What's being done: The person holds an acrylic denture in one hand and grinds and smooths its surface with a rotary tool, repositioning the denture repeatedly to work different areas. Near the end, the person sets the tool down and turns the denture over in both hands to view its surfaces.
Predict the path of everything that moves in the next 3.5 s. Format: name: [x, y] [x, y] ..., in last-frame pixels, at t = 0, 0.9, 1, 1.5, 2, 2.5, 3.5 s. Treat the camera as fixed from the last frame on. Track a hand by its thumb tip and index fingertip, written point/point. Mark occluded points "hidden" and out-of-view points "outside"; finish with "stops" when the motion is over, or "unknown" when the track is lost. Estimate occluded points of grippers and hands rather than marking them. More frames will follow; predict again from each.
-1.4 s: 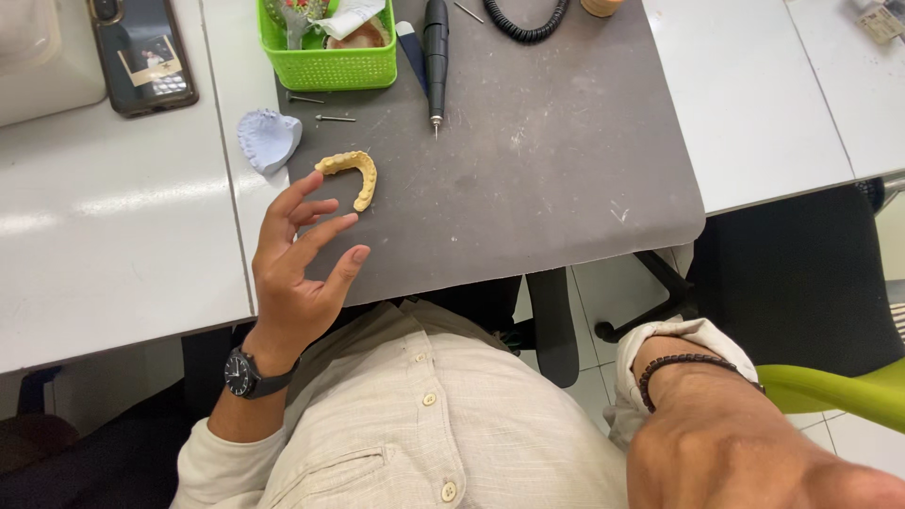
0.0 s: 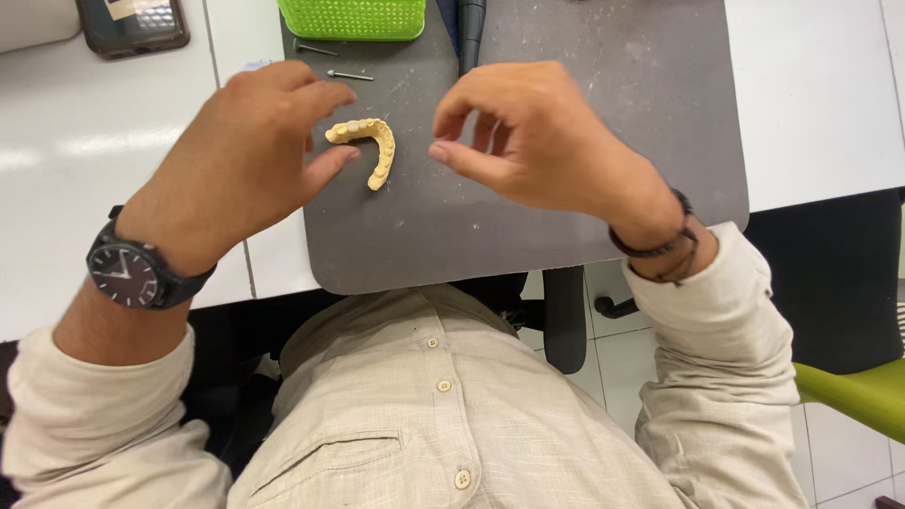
yellow horseshoe-shaped denture model: [380, 134] [546, 51] [555, 29] [570, 31] [567, 20] [574, 18] [575, 15]
left hand: [348, 161]/[346, 109] [498, 66]/[523, 21] [516, 48]/outside [505, 105]/[534, 58] [504, 113]/[535, 52] [505, 113]/[538, 56] [506, 111]/[538, 65]
right hand: [437, 156]/[448, 136] [532, 68]/[524, 43] [544, 50]/[537, 26] [564, 47]/[557, 21] [564, 36]/[562, 8] [569, 33]/[567, 2] [573, 27]/outside

